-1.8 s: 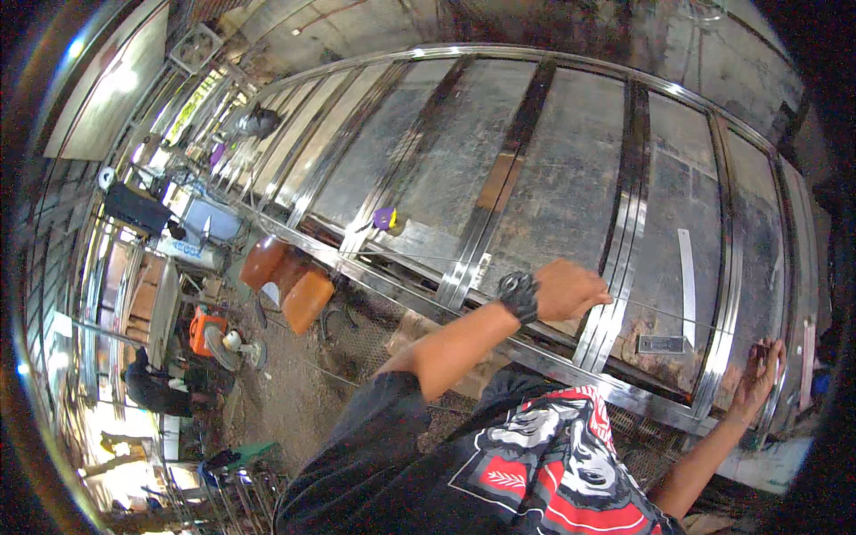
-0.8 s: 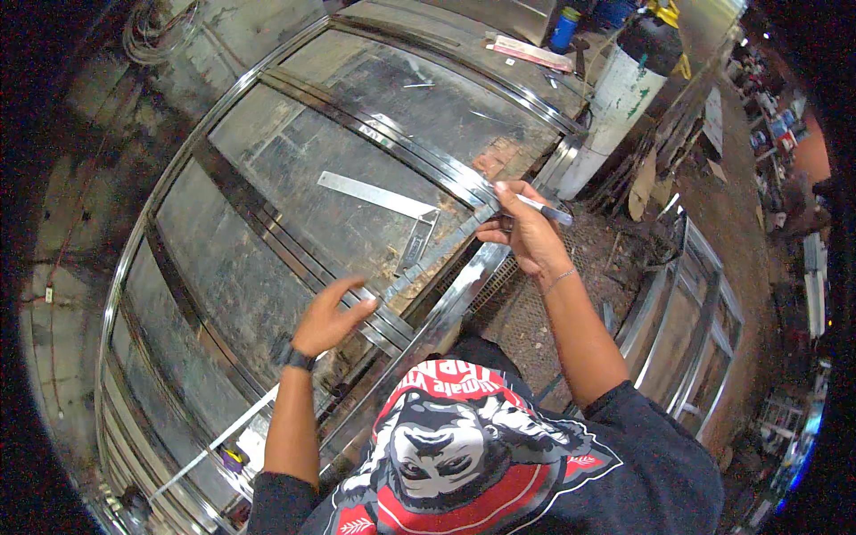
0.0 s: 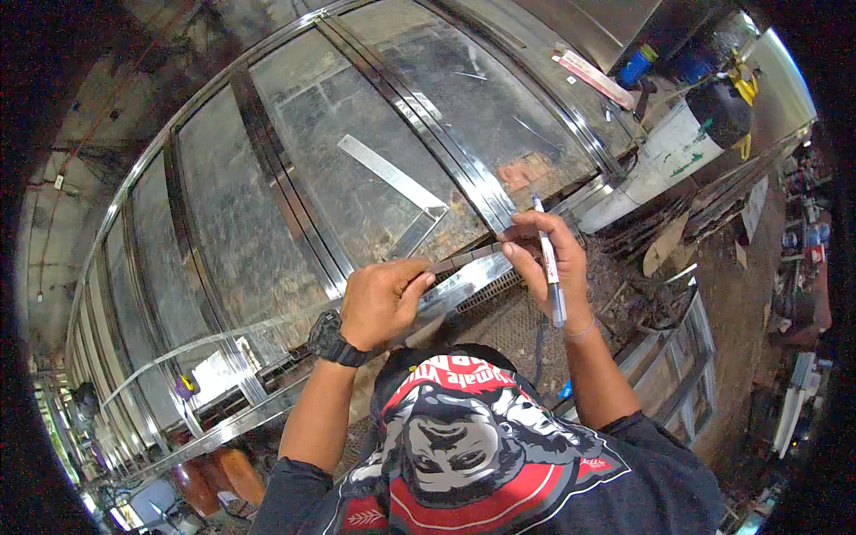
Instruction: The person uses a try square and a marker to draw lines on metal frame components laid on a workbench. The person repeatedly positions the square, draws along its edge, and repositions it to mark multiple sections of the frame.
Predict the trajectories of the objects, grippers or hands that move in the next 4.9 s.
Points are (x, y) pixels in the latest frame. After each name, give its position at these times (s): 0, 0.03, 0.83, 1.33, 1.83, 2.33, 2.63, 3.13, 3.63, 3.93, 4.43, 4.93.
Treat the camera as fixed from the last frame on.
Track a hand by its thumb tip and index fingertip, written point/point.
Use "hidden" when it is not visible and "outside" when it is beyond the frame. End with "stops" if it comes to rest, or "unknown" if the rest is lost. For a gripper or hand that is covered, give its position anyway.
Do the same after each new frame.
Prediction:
long thin metal strip: (261, 326) (262, 328) (282, 332) (288, 337) (290, 339) (285, 346) (278, 349) (274, 346) (273, 343) (268, 342) stops
white marker with blue cap: (550, 261) (550, 261) (571, 269) (605, 274) (582, 331) (558, 348) (554, 349) (552, 346) (594, 317) (577, 293) (574, 308) (582, 342)
left hand: (429, 278)/(427, 271) (430, 279)/(428, 271) (427, 300)/(433, 288) (441, 302)/(442, 294) (443, 297)/(442, 288) (444, 303)/(445, 290) (445, 302)/(446, 291) (445, 299)/(444, 288) (442, 295)/(440, 284) (440, 290)/(437, 279) (440, 291)/(442, 281) (436, 293)/(434, 285)
right hand: (511, 248)/(518, 220) (509, 248)/(515, 221) (527, 258)/(532, 227) (576, 239)/(559, 211) (531, 308)/(547, 305) (509, 302)/(522, 315) (507, 299)/(522, 311) (506, 294)/(518, 306) (558, 279)/(567, 274) (546, 252)/(549, 233) (540, 266)/(545, 247) (559, 284)/(567, 260)

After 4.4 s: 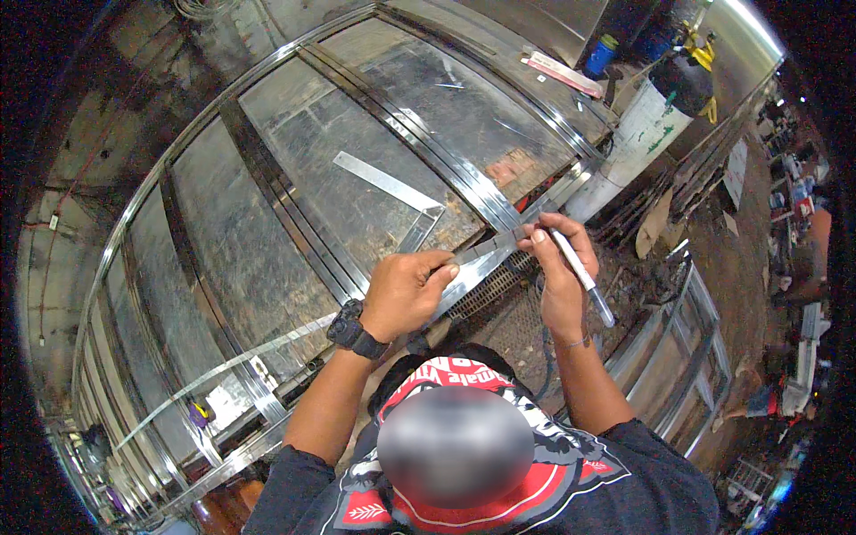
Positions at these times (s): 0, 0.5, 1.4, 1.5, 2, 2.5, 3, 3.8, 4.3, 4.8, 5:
long thin metal strip: (288, 338) (285, 342) (310, 332) (312, 332) (311, 335) (307, 333) (306, 335) (301, 328) (306, 332) (315, 356) (310, 358)
white marker with blue cap: (576, 267) (590, 293) (544, 228) (543, 224) (530, 224) (526, 223) (525, 229) (565, 238) (561, 233) (552, 218) (580, 216)
right hand: (540, 233)/(541, 218) (560, 244)/(563, 222) (484, 246)/(504, 253) (482, 247)/(502, 254) (479, 243)/(499, 248) (477, 241)/(499, 243) (474, 248)/(493, 252) (512, 222)/(518, 219) (510, 229)/(518, 219) (506, 217)/(504, 211) (529, 181)/(516, 172)

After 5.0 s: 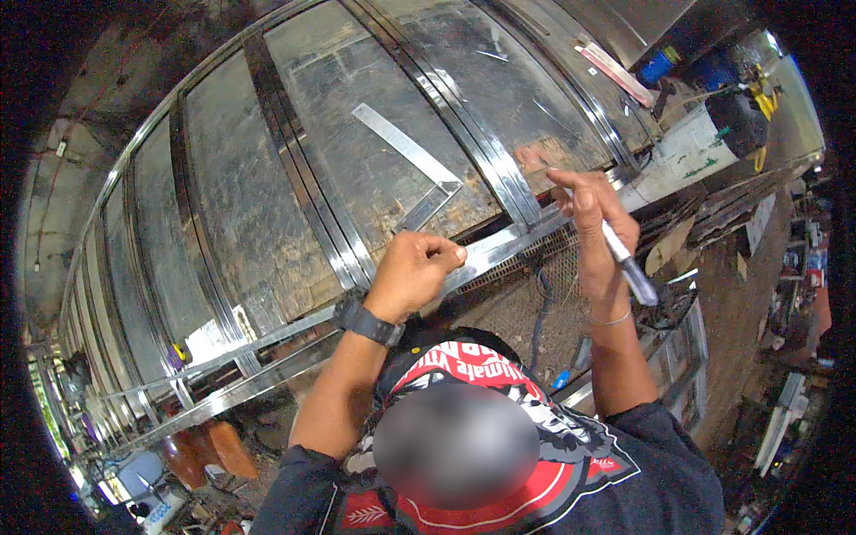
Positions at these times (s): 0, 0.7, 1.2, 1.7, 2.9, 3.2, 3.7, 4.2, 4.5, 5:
long thin metal strip: (288, 330) (275, 343) (272, 343) (264, 349) (335, 231) (339, 243) (341, 276) (340, 306) (339, 309) (333, 306)
white marker with blue cap: (615, 246) (542, 199) (543, 201) (591, 161) (489, 190) (615, 289) (468, 303) (447, 304) stops
steel try square: (420, 158) (420, 158) (420, 158) (420, 158) (436, 171) (573, 158) (401, 214) (406, 214) (403, 209) (396, 203)
left hand: (460, 257)/(454, 261) (454, 243)/(448, 253) (454, 244)/(450, 253) (440, 240)/(440, 245) (377, 183)/(395, 173) (391, 196)/(409, 187) (396, 230)/(404, 228) (435, 237)/(399, 243) (431, 230)/(397, 243) (418, 234)/(407, 239)
right hand: (570, 192)/(555, 174) (489, 210)/(519, 211) (489, 214)/(518, 217) (583, 120)/(539, 124) (456, 184)/(464, 192) (584, 250)/(584, 260) (421, 272)/(423, 264) (410, 272)/(410, 268) stops

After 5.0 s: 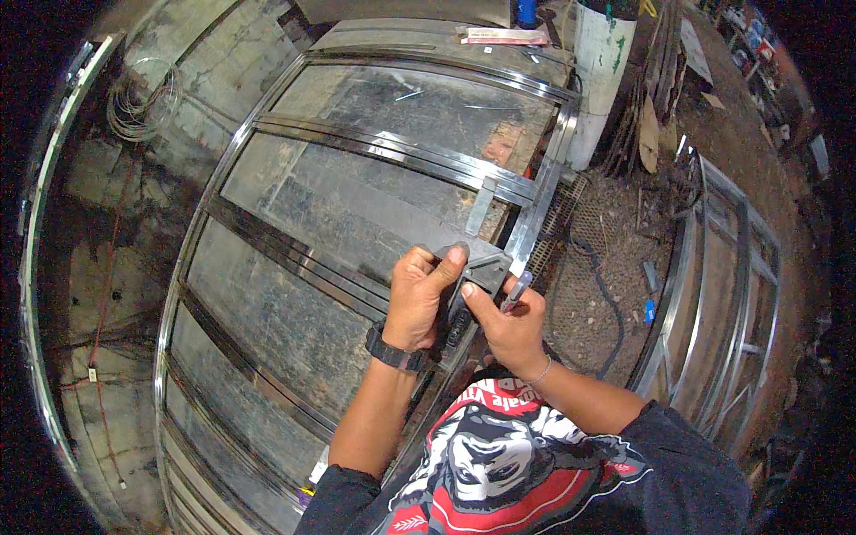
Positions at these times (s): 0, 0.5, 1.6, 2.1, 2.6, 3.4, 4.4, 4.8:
long thin metal strip: (431, 350) (430, 352) (430, 354) (434, 369) (438, 364) (428, 365) (400, 301) (359, 392)
white marker with blue cap: (515, 293) (516, 296) (517, 292) (578, 269) (552, 282) (547, 279) (679, 216) (673, 281)
steel try square: (431, 233) (431, 233) (433, 232) (434, 231) (437, 229) (428, 229) (561, 151) (553, 199)
left hand: (459, 252)/(453, 263) (464, 246)/(443, 271) (466, 244)/(440, 276) (474, 251)/(466, 268) (474, 252)/(463, 268) (464, 245)/(459, 263) (406, 283)/(399, 274) (369, 275)/(375, 281)
right hand: (467, 288)/(467, 289) (469, 289)/(468, 285) (470, 289)/(467, 280) (549, 253)/(543, 230) (521, 269)/(517, 254) (503, 277)/(529, 244) (650, 201)/(669, 188) (646, 257)/(668, 244)

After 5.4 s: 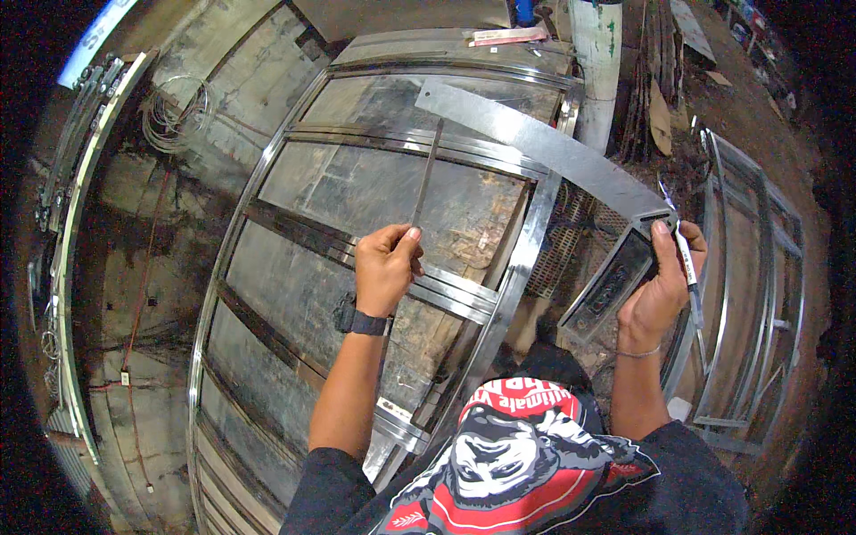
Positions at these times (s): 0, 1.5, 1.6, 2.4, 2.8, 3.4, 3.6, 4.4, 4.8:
long thin metal strip: (388, 341) (350, 424) (354, 430) (429, 310) (424, 293) (403, 336) (404, 338) (415, 319) (430, 295)
white marker with blue cap: (686, 259) (697, 165) (699, 164) (711, 178) (712, 182) hidden hidden (715, 129) (687, 130)
steel try square: (586, 166) (581, 104) (583, 102) (594, 102) (591, 104) (590, 95) (590, 93) (596, 83) (578, 89)
left hand: (418, 230)/(423, 236) (457, 213)/(460, 218) (458, 216)/(461, 219) (462, 220)/(474, 216) (447, 194)/(466, 195) (436, 181)/(472, 204) (433, 180)/(474, 209) (436, 191)/(471, 217) (465, 232)/(470, 225)
right hand: (663, 226)/(682, 222) (671, 141)/(680, 138) (674, 141)/(683, 138) (684, 151)/(693, 145) (683, 152)/(693, 148) (697, 154)/(700, 147) (698, 145)/(695, 138) (692, 123)/(694, 118) (662, 118)/(668, 113)

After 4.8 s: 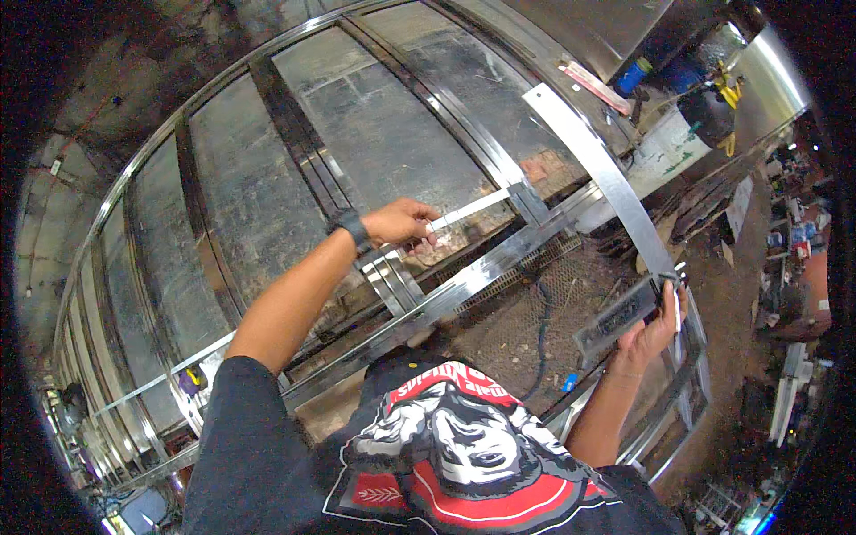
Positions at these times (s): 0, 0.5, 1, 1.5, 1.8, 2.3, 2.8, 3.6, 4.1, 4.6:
long thin metal strip: (364, 261) (270, 301) (248, 321) stops
white marker with blue cap: (677, 308) (588, 204) (467, 111) (427, 126) (425, 134) (444, 295) (412, 292) (458, 193) stops
steel try square: (626, 201) (505, 156) (416, 111) (391, 117) (393, 121) (384, 125) stops
purple and yellow tape measure: (191, 380) (191, 380) (191, 380) (191, 380) (191, 380) (189, 387) (366, 305) (350, 236) (357, 233) (359, 237)
left hand: (433, 232)/(441, 227) (362, 257)/(356, 235) (312, 349)/(287, 328) (250, 382)/(227, 382) (215, 392)/(196, 393) (198, 383)/(189, 389) (394, 326)/(378, 311) (357, 250)/(339, 251) (361, 245)/(346, 247) (362, 246)/(347, 247)
right hand: (668, 284)/(675, 281) (559, 181)/(573, 178) (438, 109)/(453, 100) (421, 125)/(426, 113) (427, 143)/(422, 117) (433, 283)/(431, 278) (393, 304)/(392, 287) (444, 194)/(444, 192) stops

